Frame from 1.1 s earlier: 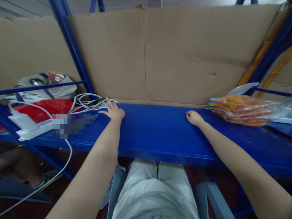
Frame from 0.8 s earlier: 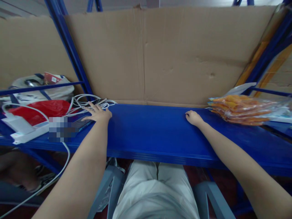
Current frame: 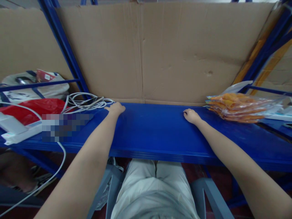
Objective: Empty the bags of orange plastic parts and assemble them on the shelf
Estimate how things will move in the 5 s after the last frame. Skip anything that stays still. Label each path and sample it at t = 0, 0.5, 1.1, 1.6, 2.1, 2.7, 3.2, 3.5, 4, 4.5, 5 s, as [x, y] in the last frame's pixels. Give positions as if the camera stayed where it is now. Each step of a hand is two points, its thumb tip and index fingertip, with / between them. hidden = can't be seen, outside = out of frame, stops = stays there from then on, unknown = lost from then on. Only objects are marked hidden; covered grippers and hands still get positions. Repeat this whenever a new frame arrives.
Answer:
clear plastic bag with colorful header: [237, 100] [237, 100] [237, 100] [237, 100] [237, 100] [237, 100] [238, 101] [237, 100] [237, 100] [233, 100] [218, 99]
bunch of orange plastic parts: [232, 99] [232, 99] [232, 99] [232, 99] [232, 99] [232, 99] [233, 99] [232, 99] [232, 99] [228, 99] [214, 98]
left hand: [122, 107]/[118, 106] [138, 112]/[136, 109] [140, 113]/[138, 109] stops
right hand: [184, 113]/[182, 112] [183, 113]/[181, 113] [183, 114]/[181, 112] [213, 98]/[206, 97] [226, 100]/[215, 95] [227, 102]/[218, 97] [222, 105]/[220, 100] [226, 103]/[221, 100] [224, 104]/[221, 100] [217, 101]/[209, 97] [204, 100]/[198, 98]

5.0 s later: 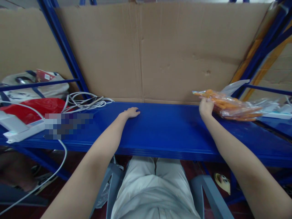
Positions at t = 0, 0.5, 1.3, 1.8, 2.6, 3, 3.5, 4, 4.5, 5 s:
clear plastic bag with colorful header: [216, 97] [179, 105] [169, 110] [169, 111] [171, 107] [168, 107] [166, 106] [167, 106] [169, 101] [172, 99]
bunch of orange plastic parts: [213, 97] [175, 105] [169, 110] [168, 110] [169, 107] [167, 107] [166, 107] [166, 106] [168, 102] [170, 101]
left hand: [141, 112]/[138, 109] [141, 112]/[139, 108] [153, 115]/[157, 111] [154, 115]/[157, 114] [157, 112]/[159, 112] [155, 109]/[157, 107] [154, 108]/[156, 110] [160, 113]/[160, 102] [157, 102]/[159, 101] [163, 96]/[165, 96]
right hand: [203, 99]/[196, 97] [172, 108]/[170, 109] [179, 110]/[177, 106] [167, 123]/[164, 111] [172, 113]/[169, 111] [177, 108]/[173, 109] [176, 107]/[172, 106] [178, 101]/[177, 103] [180, 95]/[178, 97] [178, 95]/[179, 97]

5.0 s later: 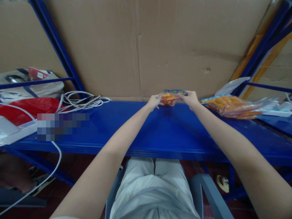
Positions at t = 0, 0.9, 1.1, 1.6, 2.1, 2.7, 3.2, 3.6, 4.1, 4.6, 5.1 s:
clear plastic bag with colorful header: [171, 98] [173, 99] [173, 98] [176, 97] [175, 96] [174, 97] [176, 93] [175, 97] [176, 92] [180, 87] [174, 95]
bunch of orange plastic parts: [169, 100] [170, 102] [170, 101] [172, 102] [171, 101] [171, 102] [171, 103] [172, 105] [171, 107] [169, 110] [169, 110]
left hand: [162, 95]/[163, 95] [163, 104]/[165, 100] [163, 105]/[164, 101] [165, 97]/[167, 99] [162, 95]/[164, 93] [162, 101]/[163, 102] [162, 96]/[165, 97] [165, 103]/[166, 102] [165, 95]/[167, 98] [166, 88]/[168, 91] [153, 81]/[158, 83]
right hand: [177, 94]/[178, 95] [178, 96]/[179, 96] [176, 94]/[179, 94] [184, 86]/[184, 92] [176, 93]/[178, 94] [176, 95]/[179, 97] [179, 91]/[180, 94] [178, 94]/[179, 96] [181, 85]/[182, 90] [194, 80]/[189, 82] [188, 95]/[179, 90]

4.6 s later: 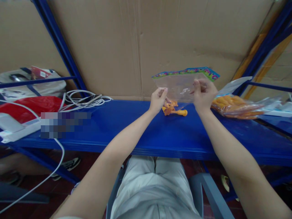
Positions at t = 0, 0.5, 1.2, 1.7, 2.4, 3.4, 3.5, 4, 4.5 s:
clear plastic bag with colorful header: [182, 86] [176, 94] [168, 88] [173, 100] [169, 106] [168, 109] [167, 108] [165, 108] [163, 99]
left hand: [167, 87]/[169, 90] [155, 80]/[160, 82] [153, 86]/[153, 84] [160, 90]/[157, 93] [158, 90]/[157, 94] [158, 91]/[154, 96] [155, 90]/[153, 96] [150, 88]/[151, 94] [140, 88]/[140, 88]
right hand: [196, 80]/[191, 81] [190, 94]/[180, 90] [184, 84]/[183, 85] [187, 82]/[184, 92] [177, 88]/[178, 97] [177, 88]/[176, 96] [176, 88]/[175, 97] [175, 91]/[174, 97] [171, 96]/[173, 102]

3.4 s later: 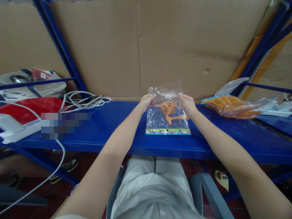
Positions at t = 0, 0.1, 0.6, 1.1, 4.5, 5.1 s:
clear plastic bag with colorful header: [167, 109] [166, 109] [165, 108] [163, 99] [110, 101] [111, 99]
left hand: [157, 92]/[153, 97] [155, 90]/[152, 96] [149, 88]/[151, 95] [140, 89]/[139, 88] [122, 110]/[118, 107] [115, 110]/[117, 107]
right hand: [176, 89]/[175, 97] [175, 89]/[175, 97] [174, 91]/[173, 97] [170, 97]/[172, 102] [175, 102]/[175, 104] [175, 105]/[176, 107]

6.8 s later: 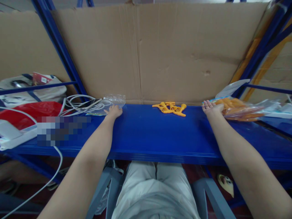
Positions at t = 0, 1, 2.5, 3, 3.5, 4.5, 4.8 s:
clear bag of orange parts: [233, 107] [234, 108] [221, 112] [214, 112] [191, 109] [169, 114] [169, 115]
left hand: [120, 108]/[119, 106] [120, 108]/[119, 106] [120, 109]/[119, 106] [121, 109]/[118, 106] [122, 109]/[120, 105] [149, 113]/[151, 114] [148, 112]/[151, 113]
right hand: [215, 100]/[208, 96] [225, 98]/[211, 96] [194, 107]/[203, 102] [188, 112]/[193, 108] [182, 105]/[179, 100] [161, 118]/[154, 116] [158, 127]/[153, 113]

